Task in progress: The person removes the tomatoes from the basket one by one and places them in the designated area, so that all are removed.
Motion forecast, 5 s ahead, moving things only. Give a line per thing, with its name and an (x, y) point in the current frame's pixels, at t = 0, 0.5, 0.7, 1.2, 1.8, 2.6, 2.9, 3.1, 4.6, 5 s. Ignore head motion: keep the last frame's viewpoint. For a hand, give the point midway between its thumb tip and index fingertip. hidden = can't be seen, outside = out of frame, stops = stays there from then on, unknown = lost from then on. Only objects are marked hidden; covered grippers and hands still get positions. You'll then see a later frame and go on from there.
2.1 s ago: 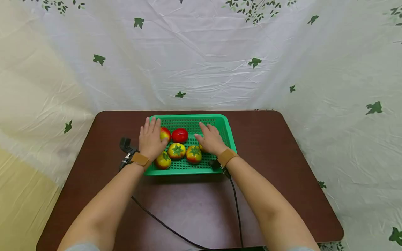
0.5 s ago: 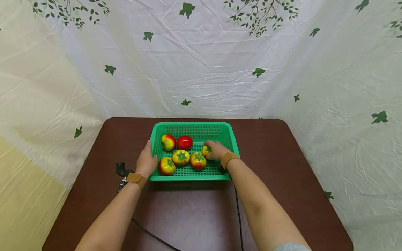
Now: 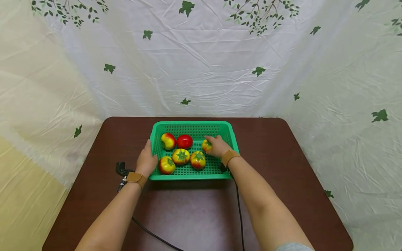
yellow-red tomato: (209, 146) (210, 132) (215, 126) (234, 123) (239, 130) (239, 137) (239, 139) (238, 140) (240, 142) (241, 143)
right hand: (211, 143) (214, 131) (219, 125) (238, 121) (244, 128) (243, 134) (243, 136) (242, 137) (245, 135) (245, 126)

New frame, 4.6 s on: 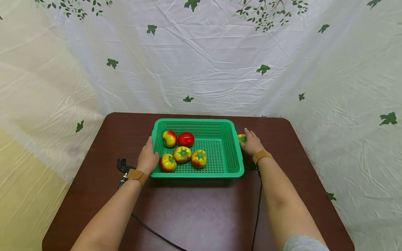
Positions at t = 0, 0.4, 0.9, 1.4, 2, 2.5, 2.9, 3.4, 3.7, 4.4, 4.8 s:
right hand: (248, 134) (248, 125) (236, 116) (220, 116) (204, 122) (197, 131) (192, 140) (192, 141) (190, 143) (191, 152) (189, 154)

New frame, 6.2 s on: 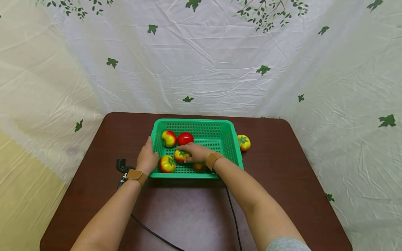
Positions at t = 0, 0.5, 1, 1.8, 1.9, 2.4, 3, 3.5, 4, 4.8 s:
yellow-red tomato: (183, 155) (187, 150) (195, 141) (214, 124) (216, 124) (226, 122) (243, 123) (254, 126) (256, 132) (255, 137)
right hand: (188, 155) (191, 150) (199, 140) (218, 124) (221, 123) (231, 121) (249, 121) (259, 125) (262, 131) (261, 135)

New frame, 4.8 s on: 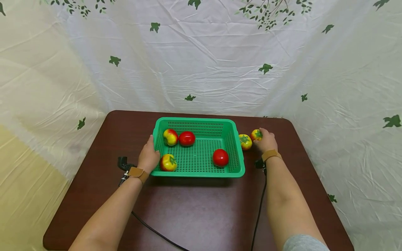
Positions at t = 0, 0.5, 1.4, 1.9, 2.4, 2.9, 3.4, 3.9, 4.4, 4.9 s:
right hand: (263, 134) (262, 137) (265, 138) (266, 139) (265, 139) (265, 139) (268, 135) (259, 123) (244, 121) (239, 120)

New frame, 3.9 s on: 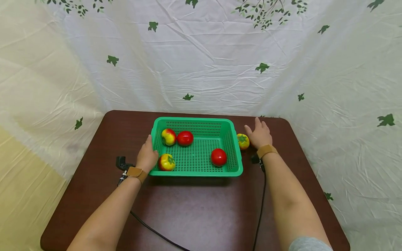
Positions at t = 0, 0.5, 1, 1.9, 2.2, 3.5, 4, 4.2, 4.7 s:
right hand: (257, 122) (242, 119) (237, 119) (215, 136) (212, 144) (218, 159) (217, 157) stops

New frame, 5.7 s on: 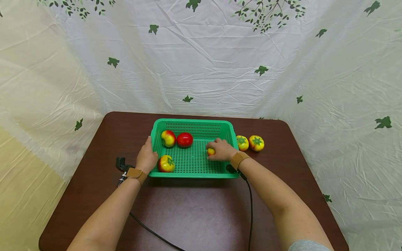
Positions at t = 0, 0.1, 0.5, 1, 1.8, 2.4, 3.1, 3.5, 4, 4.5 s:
yellow-red tomato: (214, 151) (214, 151) (213, 150) (213, 146) (229, 133) (244, 137) (246, 144) (246, 149) (246, 153) (244, 156)
right hand: (214, 153) (214, 153) (214, 151) (214, 145) (232, 131) (247, 134) (249, 142) (249, 147) (248, 151) (247, 154)

